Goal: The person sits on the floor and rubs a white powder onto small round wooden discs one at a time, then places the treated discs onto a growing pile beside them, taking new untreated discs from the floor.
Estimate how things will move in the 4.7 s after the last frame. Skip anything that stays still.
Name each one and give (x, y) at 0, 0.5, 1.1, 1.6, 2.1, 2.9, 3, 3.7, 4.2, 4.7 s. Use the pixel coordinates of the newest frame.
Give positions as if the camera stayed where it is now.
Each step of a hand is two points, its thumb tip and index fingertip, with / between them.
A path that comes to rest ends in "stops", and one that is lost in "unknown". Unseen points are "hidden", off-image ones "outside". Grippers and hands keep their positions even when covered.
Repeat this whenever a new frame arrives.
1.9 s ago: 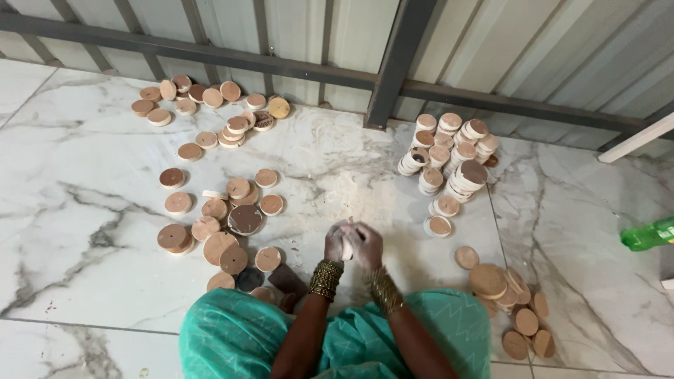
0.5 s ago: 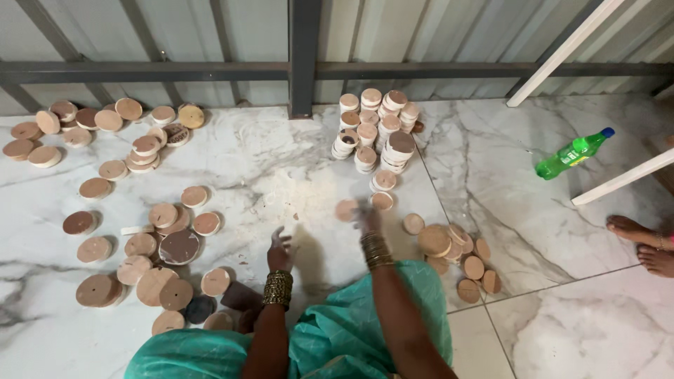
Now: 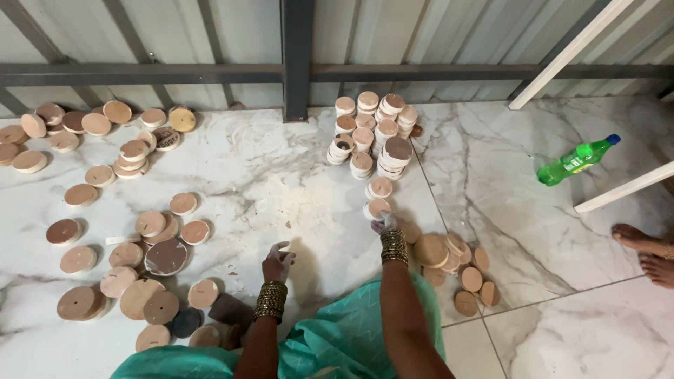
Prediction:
small wooden disc with white rim: (378, 208) (378, 205) (361, 187) (363, 179) (363, 178) (356, 180) stops
short stack of white-rimmed discs: (374, 213) (377, 209) (360, 191) (361, 182) (361, 182) (352, 185) stops
small wooden disc with white rim: (195, 232) (195, 232) (195, 232) (195, 232) (195, 232) (195, 232) (195, 232) (258, 221) (282, 254) (281, 249)
left hand: (295, 248)/(291, 238) (361, 194)/(359, 195) (352, 180)/(346, 182) (350, 164)/(353, 165) (343, 169)/(360, 169) (201, 222)/(191, 203) (188, 229)/(176, 206) (260, 212)/(258, 202) (270, 229)/(283, 232) (263, 230)/(276, 231)
right hand: (372, 214)/(375, 210) (376, 206)/(378, 203) (373, 198)/(374, 196) (376, 192)/(377, 191) (377, 195)/(378, 193) (373, 201)/(373, 204) (366, 200)/(371, 206) (318, 216)/(318, 216) (272, 232)/(274, 231) (263, 229)/(269, 232)

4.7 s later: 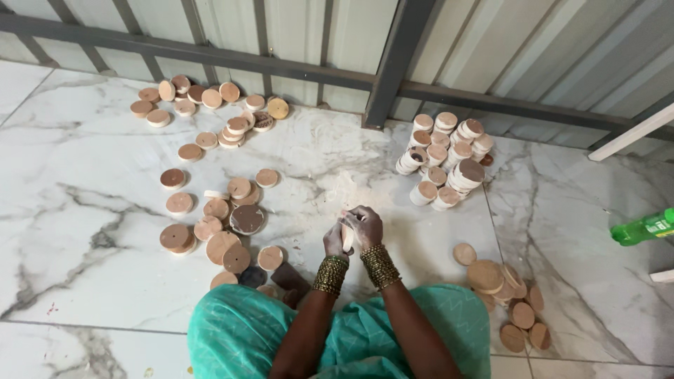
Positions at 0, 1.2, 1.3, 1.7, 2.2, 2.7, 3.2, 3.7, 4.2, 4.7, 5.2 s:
dark piece of sandpaper: (356, 218) (358, 230) (352, 244) (354, 237) (357, 224) (357, 236) (363, 236) (356, 227) (349, 241) (344, 240) (358, 227)
right hand: (341, 211)/(345, 215) (346, 222)/(350, 223) (342, 230)/(348, 230) (346, 224)/(351, 223) (344, 221)/(348, 217) (345, 231)/(346, 223) (356, 226)/(355, 220) (346, 227)/(349, 219) (342, 236)/(346, 223) (341, 236)/(347, 220) (347, 225)/(352, 209)

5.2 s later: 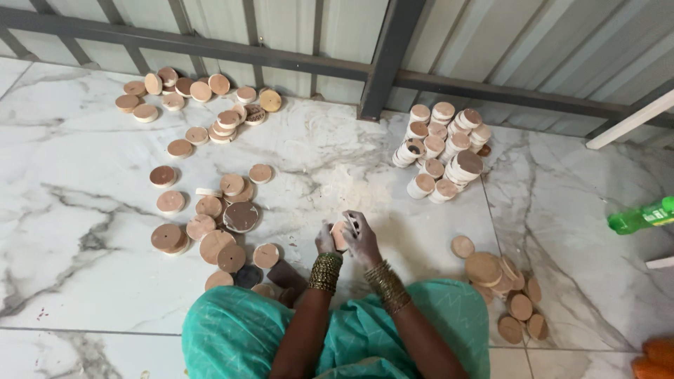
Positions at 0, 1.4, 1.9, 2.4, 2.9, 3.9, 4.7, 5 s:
small wooden disc with white rim: (340, 235) (344, 228) (338, 228) (335, 228) (342, 219) (340, 221) (348, 221) (348, 220)
dark piece of sandpaper: (354, 223) (358, 224) (356, 237) (354, 242) (351, 234) (370, 220) (356, 223) (354, 223)
left hand: (324, 210)/(337, 213) (328, 209)/(345, 208) (320, 207)/(335, 205) (323, 206)/(332, 206) (327, 204)/(338, 202) (320, 201)/(334, 197) (338, 203)/(345, 200) (343, 205)/(346, 204)
right hand: (343, 222)/(347, 205) (350, 218)/(352, 208) (347, 235)/(354, 226) (347, 239)/(353, 228) (341, 230)/(348, 224) (378, 209)/(371, 210) (354, 212)/(360, 212) (358, 213)/(362, 212)

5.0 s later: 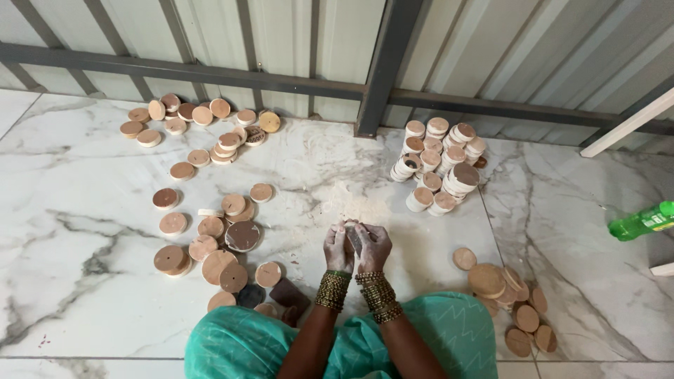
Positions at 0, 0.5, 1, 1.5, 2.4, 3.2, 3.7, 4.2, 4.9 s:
small wooden disc with white rim: (349, 236) (351, 240) (335, 243) (337, 245) (345, 251) (344, 251) (343, 251) (352, 246) (372, 244)
dark piece of sandpaper: (355, 239) (367, 229) (355, 251) (350, 247) (359, 244) (355, 238) (356, 235) (353, 241) (381, 240)
left hand: (343, 221)/(346, 220) (331, 221)/(342, 216) (318, 221)/(335, 226) (320, 222)/(336, 228) (335, 224)/(342, 216) (334, 224)/(346, 218) (327, 223)/(337, 217) (328, 233)/(338, 231) (376, 248)/(370, 225)
right hand: (358, 229)/(362, 228) (373, 224)/(372, 221) (347, 250)/(347, 241) (343, 241)/(345, 234) (350, 235)/(350, 230) (340, 238)/(341, 236) (348, 226)/(347, 224) (345, 242)/(357, 233) (377, 229)/(382, 233)

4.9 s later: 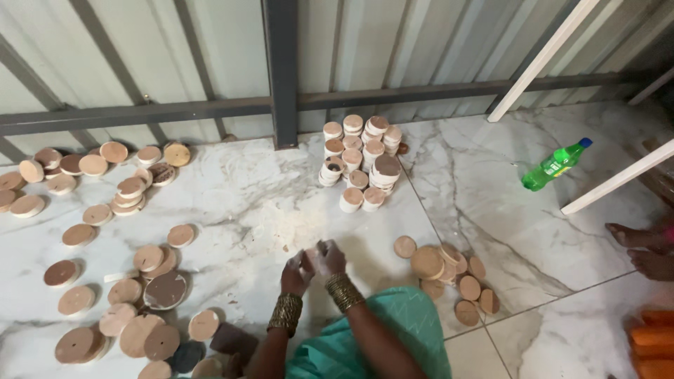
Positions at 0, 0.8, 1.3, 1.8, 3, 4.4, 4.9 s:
small wooden disc with white rim: (310, 259) (355, 194) (357, 184) (362, 179) (350, 197) stops
small wooden disc with white rim: (148, 258) (148, 258) (148, 258) (148, 258) (143, 258) (273, 277) (269, 277)
dark piece of sandpaper: (321, 249) hidden hidden hidden hidden (286, 282) (283, 282)
left hand: (315, 260)/(305, 239) (348, 199)/(339, 185) (351, 194)/(341, 182) (356, 188)/(346, 181) (160, 240)/(141, 241) (260, 254)/(272, 254) (263, 253)/(274, 250)
right hand: (314, 240)/(321, 243) (353, 204)/(357, 201) (349, 202)/(350, 193) (358, 201)/(362, 191) (319, 220)/(316, 209) (278, 276)/(283, 270) (277, 272)/(282, 267)

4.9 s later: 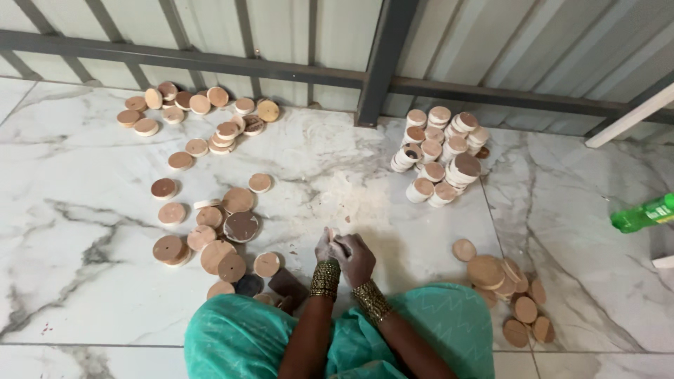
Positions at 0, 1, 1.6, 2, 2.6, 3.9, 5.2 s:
small wooden disc with white rim: (332, 238) (347, 235) (333, 233) (335, 238) (331, 235) (332, 236) (353, 230)
dark piece of sandpaper: (341, 247) (358, 229) hidden hidden hidden hidden (364, 233)
left hand: (330, 216)/(340, 216) (342, 217)/(345, 211) (325, 213)/(338, 223) (324, 216)/(340, 220) (321, 214)/(333, 222) (329, 212)/(336, 214) (339, 212)/(357, 200)
right hand: (338, 237)/(343, 233) (355, 228)/(352, 218) (337, 238)/(339, 219) (338, 238)/(337, 222) (341, 235)/(339, 222) (338, 235)/(340, 218) (360, 231)/(360, 215)

